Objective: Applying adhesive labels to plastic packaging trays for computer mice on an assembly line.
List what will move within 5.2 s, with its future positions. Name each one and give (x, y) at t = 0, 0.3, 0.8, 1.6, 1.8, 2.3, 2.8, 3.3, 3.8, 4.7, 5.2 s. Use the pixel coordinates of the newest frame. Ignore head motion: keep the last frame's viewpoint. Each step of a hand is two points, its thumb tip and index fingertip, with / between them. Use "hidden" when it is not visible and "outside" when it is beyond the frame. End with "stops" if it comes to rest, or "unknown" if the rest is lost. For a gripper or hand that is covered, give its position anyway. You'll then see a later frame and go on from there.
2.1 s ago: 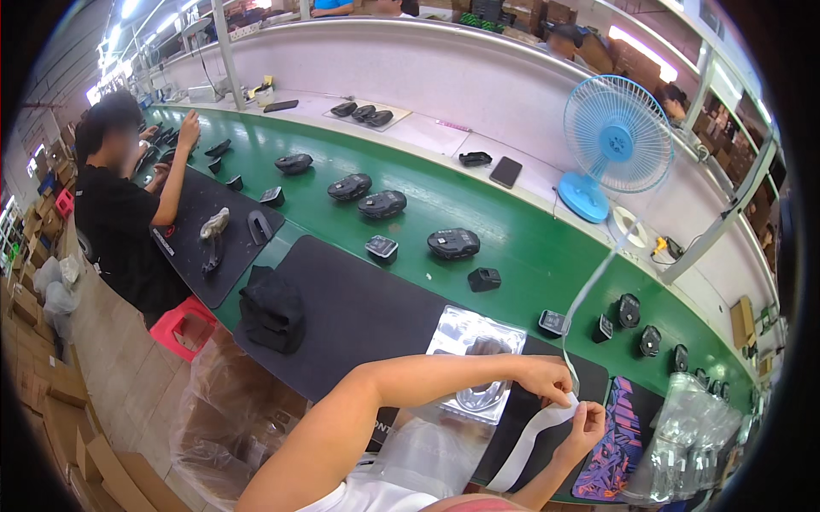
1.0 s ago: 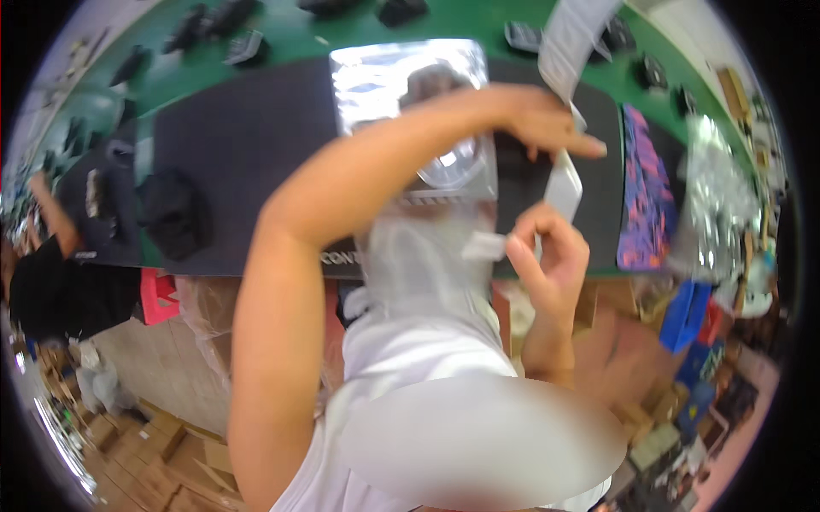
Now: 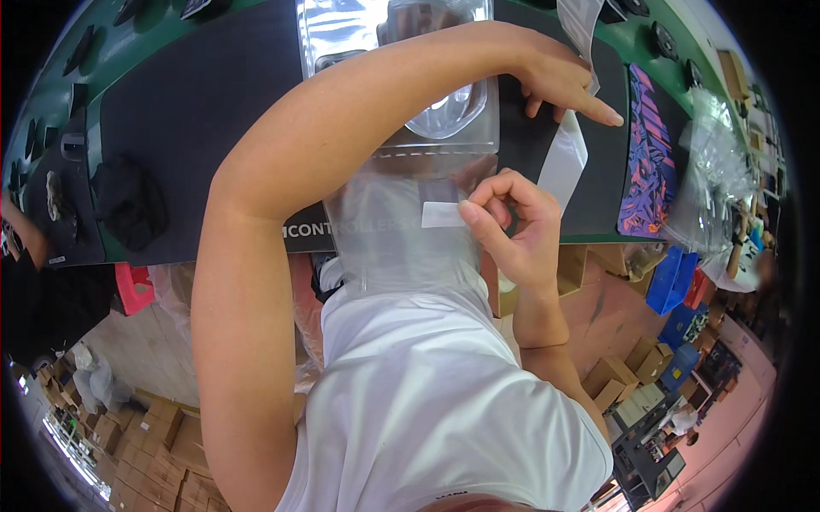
long white label backing strip: (587, 92) (588, 96) (576, 69) (578, 65) (626, 78) (650, 60) (598, 54) (601, 79) (629, 115) (608, 102) (607, 102)
white square label: (443, 214) (441, 209) (432, 198) (406, 175) hidden hidden hidden (404, 116) hidden hidden (451, 121)
white square label: hidden hidden hidden hidden hidden hidden hidden hidden hidden (626, 140) (444, 246)
clear plastic clamshell tray: (410, 154) (410, 154) (410, 154) (411, 124) (408, 87) (386, 88) (388, 61) (390, 78) (403, 82) stops
left hand: (616, 134)/(553, 111) (617, 133)/(557, 110) (604, 125)/(541, 107) (573, 77)/(550, 82) (621, 51)/(598, 78) (617, 106)/(635, 28) (595, 53)/(578, 60) (576, 78)/(572, 82) (577, 141)/(609, 122) (594, 138)/(559, 120) (628, 139)/(566, 112)
right hand: (463, 206)/(477, 203) (459, 201)/(473, 199) (433, 278)/(429, 205) (394, 205)/(419, 152) (384, 190)/(403, 124) (427, 100)/(461, 94) (409, 152)/(425, 123) (434, 183)/(441, 150) (599, 152)/(626, 132) (613, 137)/(617, 141) (460, 240)/(473, 232)

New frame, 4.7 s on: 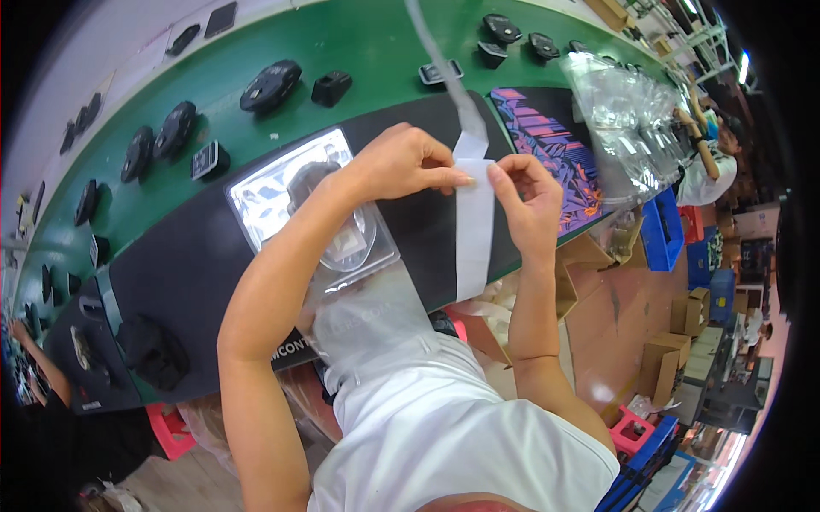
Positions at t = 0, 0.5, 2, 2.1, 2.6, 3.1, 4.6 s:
long white label backing strip: (471, 143) (474, 143) (437, 120) (425, 113) (458, 133) (472, 117) (508, 115)
white square label: (474, 172) (376, 318) (391, 286) (391, 286) (391, 286) (390, 295) hidden
clear plastic clamshell tray: (352, 279) (352, 279) (352, 279) (352, 279) (352, 279) (356, 281) (323, 223)
left hand: (470, 181)/(445, 182) (498, 162)/(455, 170) (423, 175)/(428, 154) (424, 179)/(420, 159) (469, 193)/(460, 166) (482, 177)/(471, 156) (481, 165)/(472, 160)
right hand: (490, 168)/(497, 168) (410, 311)/(417, 301) (411, 358)/(381, 339) (416, 363)/(376, 340) (454, 352)/(428, 350) (428, 296)/(420, 291) (367, 242)/(371, 208)

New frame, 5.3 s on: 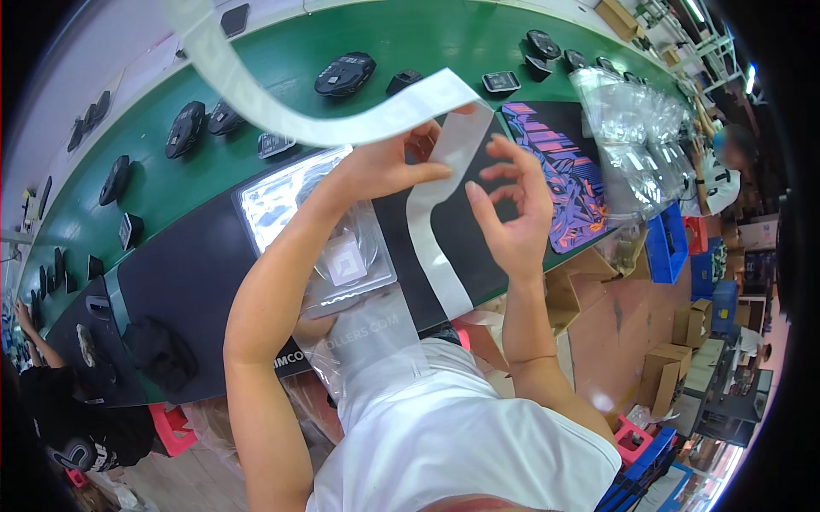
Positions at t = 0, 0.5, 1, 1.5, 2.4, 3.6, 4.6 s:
long white label backing strip: (461, 102) (472, 120) (460, 144) (450, 128) (459, 143) (440, 138) (418, 98)
white square label: hidden hidden (461, 161) (492, 238) (381, 319) (362, 305) hidden
clear plastic clamshell tray: (348, 302) (348, 302) (348, 302) (348, 302) (348, 302) (341, 279) (303, 246)
left hand: (447, 174)/(460, 123) (447, 200)/(474, 124) (448, 173)/(439, 174) (461, 155)/(445, 156) (472, 170)/(449, 169) (421, 171)/(431, 153) (378, 222)/(414, 134)
right hand: (473, 184)/(498, 140) (467, 175)/(471, 123) (478, 173)/(492, 160) (507, 230)/(514, 225) (397, 315)/(409, 309) (407, 376)/(397, 356) (327, 270)/(343, 197)

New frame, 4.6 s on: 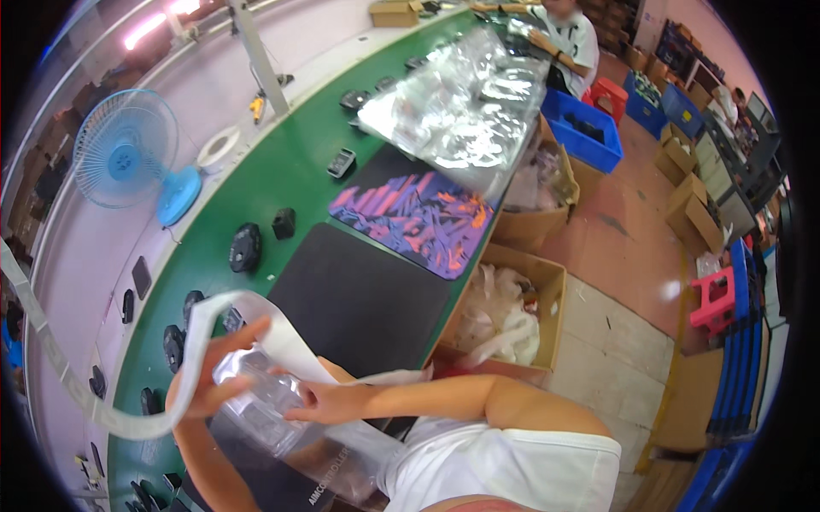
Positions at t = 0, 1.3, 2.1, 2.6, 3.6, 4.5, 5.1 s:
long white label backing strip: (231, 302) (296, 278) (296, 251) (287, 269) (313, 282) stops
white square label: hidden hidden hidden (310, 293) (368, 378) (367, 429) (368, 438)
clear plastic clamshell tray: (269, 410) (286, 407) (282, 400) stops
left hand: (254, 388)/(253, 316) (315, 325)/(315, 304) (327, 329)/(330, 309) (319, 309)/(308, 277) (327, 301)/(336, 294) (333, 307)/(342, 294) (347, 307)/(347, 300)
right hand: (290, 417)/(271, 366) (308, 400)/(304, 341) (303, 324)/(274, 280) (325, 295)/(315, 269) (365, 367)/(373, 355) (368, 414)/(371, 407) (370, 427)/(372, 419)

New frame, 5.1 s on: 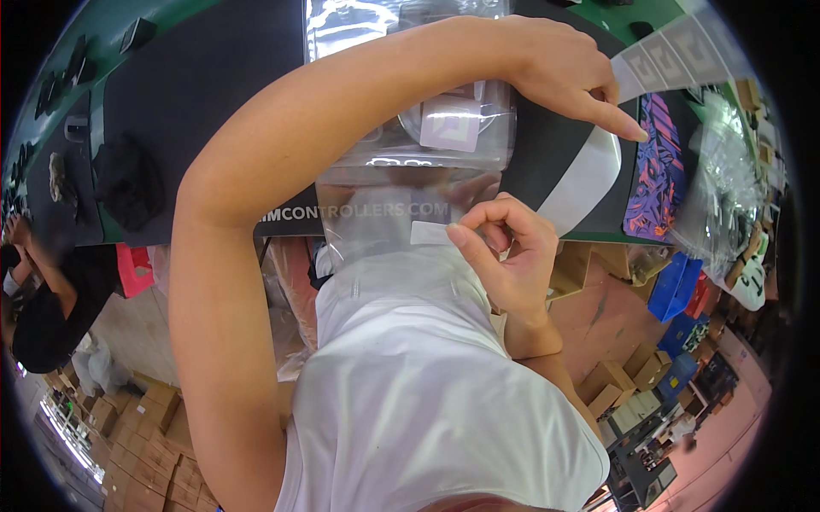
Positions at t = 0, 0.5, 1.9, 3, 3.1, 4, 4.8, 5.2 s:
long white label backing strip: (620, 83) (626, 77) (611, 40) (726, 115) (709, 85) (646, 56) (623, 73) (612, 42)
white square label: (432, 233) (435, 216) (472, 203) hidden hidden hidden hidden hidden
white square label: hidden hidden hidden hidden hidden hidden (620, 96) (551, 203)
clear plastic clamshell tray: (410, 169) (410, 169) (423, 158) (418, 71) (413, 57) (384, 51) stops
left hand: (635, 150)/(586, 112) (634, 149)/(594, 112) (617, 92)/(591, 62) (714, 112)/(701, 96) (687, 92)/(667, 80) (587, 90)/(630, 74) (612, 114)/(575, 79) (626, 64)/(580, 56)
right hand: (453, 227)/(467, 224) (455, 209)/(469, 208) (488, 191)/(487, 164) (466, 105)/(486, 84) (455, 98)/(476, 75) (650, 109)/(698, 79) (631, 110)/(635, 115) (563, 198)/(575, 202)

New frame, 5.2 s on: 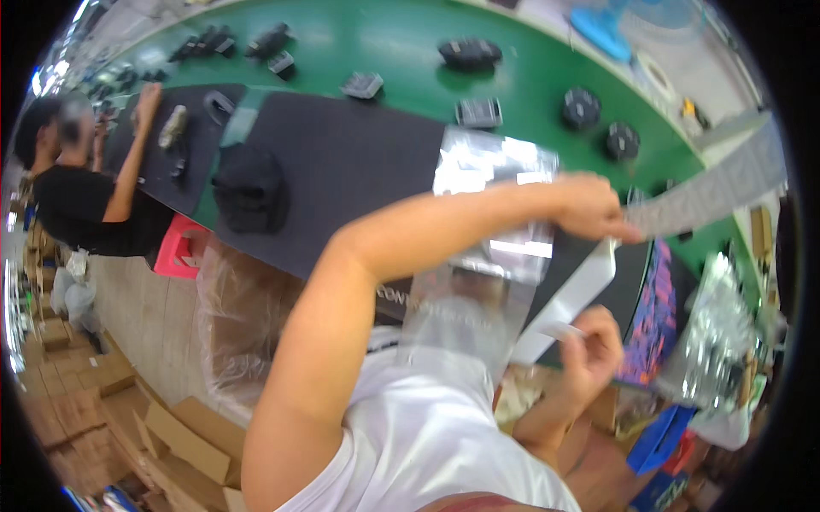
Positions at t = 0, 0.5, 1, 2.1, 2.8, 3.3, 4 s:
long white label backing strip: (628, 224) (624, 222) (625, 221) (633, 221) (661, 212) (646, 300) (651, 250)
white square label: (560, 332) (482, 323) (486, 311) (508, 310) hidden hidden hidden
clear plastic clamshell tray: (477, 275) (477, 275) (477, 275) (477, 275) (497, 238) (508, 237) (508, 213)
left hand: (632, 241)/(605, 233) (635, 247)/(607, 235) (634, 249)/(605, 230) (634, 242)/(611, 229) (647, 229)/(631, 230) (615, 337)/(632, 297) (625, 249)/(632, 243)
right hand: (569, 328)/(576, 332) (492, 326)/(505, 326) (494, 311)/(505, 316) (504, 384)/(503, 362) (514, 289)/(570, 237) (538, 277)/(549, 266) (581, 324)/(592, 297)

